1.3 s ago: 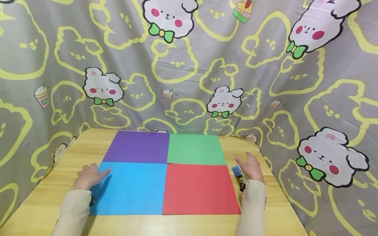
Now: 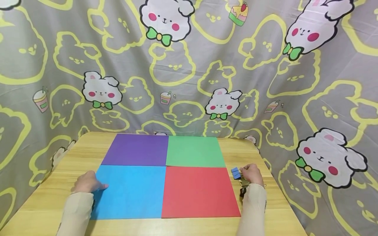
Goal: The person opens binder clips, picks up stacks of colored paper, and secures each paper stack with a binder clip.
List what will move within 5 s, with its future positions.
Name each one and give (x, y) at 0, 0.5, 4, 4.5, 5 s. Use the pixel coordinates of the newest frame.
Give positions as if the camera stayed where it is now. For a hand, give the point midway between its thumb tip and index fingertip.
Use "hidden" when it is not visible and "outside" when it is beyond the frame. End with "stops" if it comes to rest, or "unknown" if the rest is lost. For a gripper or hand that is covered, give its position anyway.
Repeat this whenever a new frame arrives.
blue paper stack: (127, 191) (127, 191) hidden (118, 192) (119, 189)

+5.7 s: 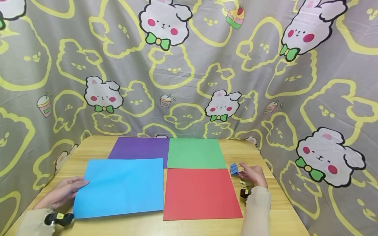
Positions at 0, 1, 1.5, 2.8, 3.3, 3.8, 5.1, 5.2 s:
blue paper stack: (122, 187) (135, 177) (141, 173) (153, 170) (157, 169) (159, 169) stops
blue binder clip: (234, 169) (234, 169) (234, 168) (230, 164) (229, 162) (226, 161) (221, 159) (221, 159)
left hand: (83, 181) (98, 172) (106, 168) (120, 165) (124, 164) (127, 163) stops
right hand: (243, 168) (244, 167) (243, 166) (240, 163) (238, 161) (235, 160) (230, 157) (229, 157)

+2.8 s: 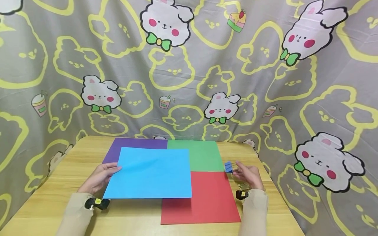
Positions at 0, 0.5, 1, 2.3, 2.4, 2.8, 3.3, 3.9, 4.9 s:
blue paper stack: (151, 172) (155, 171) (157, 171) (159, 170) (159, 170) (160, 170) (160, 169) (161, 169) (164, 168)
blue binder clip: (229, 167) (228, 165) (225, 164) (220, 161) (220, 162) (218, 161) (216, 161) (213, 160) (206, 160)
left hand: (117, 167) (121, 165) (124, 165) (126, 163) (126, 163) (126, 164) (126, 163) (128, 163) (131, 162)
right hand: (239, 166) (237, 164) (234, 162) (229, 159) (228, 159) (226, 159) (224, 159) (222, 158) (214, 157)

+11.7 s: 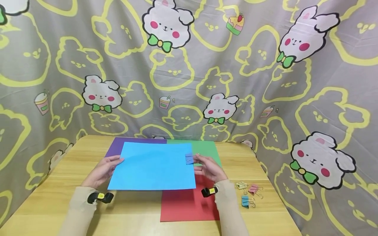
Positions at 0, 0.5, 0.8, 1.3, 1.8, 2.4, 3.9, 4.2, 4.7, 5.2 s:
blue paper stack: (155, 166) (142, 171) (136, 176) (128, 185) (124, 191) (122, 196) stops
blue binder clip: (190, 159) (179, 164) (173, 168) (166, 177) (162, 182) (160, 185) stops
left hand: (120, 158) (106, 164) (99, 169) (91, 176) (87, 181) (84, 186) (83, 184) (83, 181) (90, 168) (95, 158)
right hand: (193, 158) (181, 163) (175, 167) (166, 175) (161, 180) (160, 182) (161, 184) (163, 184) (189, 166) (236, 163)

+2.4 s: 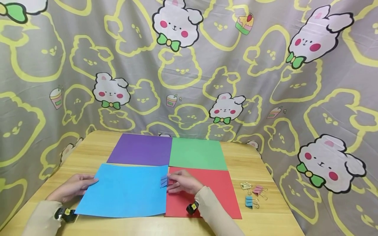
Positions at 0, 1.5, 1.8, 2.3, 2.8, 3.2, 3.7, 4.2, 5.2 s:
left hand: (93, 180) (92, 177) (92, 174) (99, 163) (104, 152) (110, 149) (118, 155) (119, 156) (115, 156)
right hand: (165, 179) (166, 181) (168, 181) (194, 164) (241, 163) (266, 182) (267, 189) (263, 186) (249, 187)

